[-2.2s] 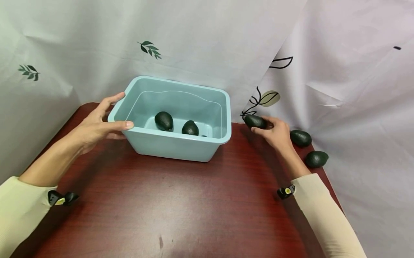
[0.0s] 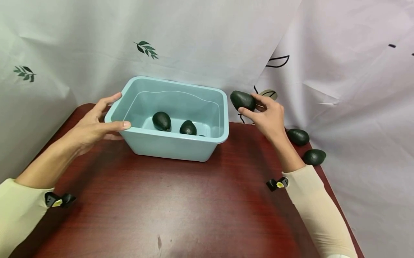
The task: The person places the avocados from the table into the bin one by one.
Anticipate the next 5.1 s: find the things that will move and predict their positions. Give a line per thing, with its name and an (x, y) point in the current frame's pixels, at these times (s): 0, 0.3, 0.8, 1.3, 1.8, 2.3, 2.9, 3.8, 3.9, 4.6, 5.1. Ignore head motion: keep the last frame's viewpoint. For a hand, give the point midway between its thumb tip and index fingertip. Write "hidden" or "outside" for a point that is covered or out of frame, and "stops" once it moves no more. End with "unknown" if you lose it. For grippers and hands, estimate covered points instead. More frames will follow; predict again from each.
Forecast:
dark green avocado: (243, 101) (237, 97) (227, 97) (217, 101) (208, 108) (204, 125) stops
right hand: (244, 100) (238, 97) (228, 96) (217, 99) (208, 107) (203, 110) (211, 108) (225, 108) (227, 108) (242, 111) (253, 113)

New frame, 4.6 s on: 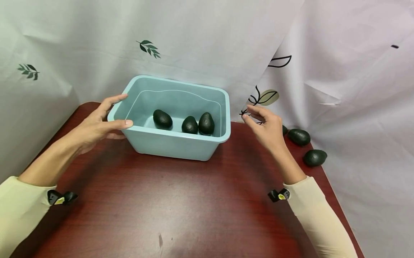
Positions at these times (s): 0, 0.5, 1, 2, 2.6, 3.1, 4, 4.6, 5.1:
right hand: (244, 111) (254, 112) (267, 114) (277, 120) (279, 121) (276, 124) (277, 127) stops

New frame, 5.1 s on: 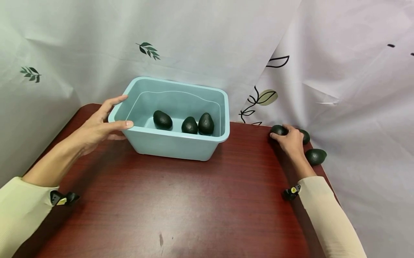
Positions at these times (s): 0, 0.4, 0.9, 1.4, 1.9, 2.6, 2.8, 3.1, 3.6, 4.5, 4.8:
dark green avocado: (279, 131) (276, 127) (270, 124) (266, 120) (261, 118) (257, 118) (255, 117) (253, 116) (251, 113) (243, 105) (238, 104)
right hand: (278, 128) (274, 124) (269, 122) (264, 117) (260, 115) (255, 114) (253, 114) (251, 113) (250, 111) (241, 102) (236, 102)

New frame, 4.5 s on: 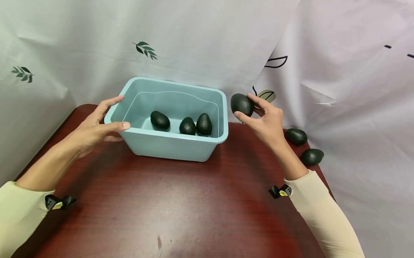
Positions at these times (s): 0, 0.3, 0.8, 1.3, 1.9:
dark green avocado: (242, 105) (237, 105) (229, 106) (218, 107) (208, 111)
right hand: (240, 103) (235, 103) (225, 104) (213, 106) (203, 110)

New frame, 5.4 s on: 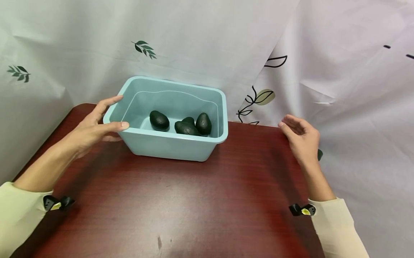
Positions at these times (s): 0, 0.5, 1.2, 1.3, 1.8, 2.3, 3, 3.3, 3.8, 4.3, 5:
dark green avocado: (319, 155) (319, 155) (319, 155) (319, 155) (312, 156) (309, 156) (303, 154) (303, 147) (303, 136) (290, 128) (273, 121)
right hand: (282, 119) (297, 125) (312, 139) (314, 143) (310, 156) (309, 157) (301, 153) (304, 146) (303, 131) (290, 122) (268, 115)

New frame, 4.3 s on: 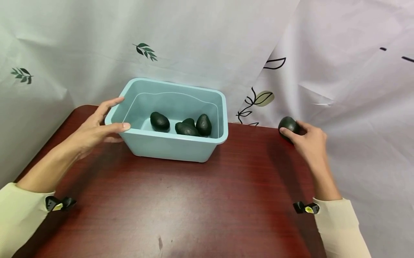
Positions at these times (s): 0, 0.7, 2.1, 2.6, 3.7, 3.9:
dark green avocado: (289, 128) (270, 120) (244, 114) (235, 109) (212, 111) (211, 113)
right hand: (289, 123) (268, 116) (242, 111) (233, 107) (208, 110) (207, 111)

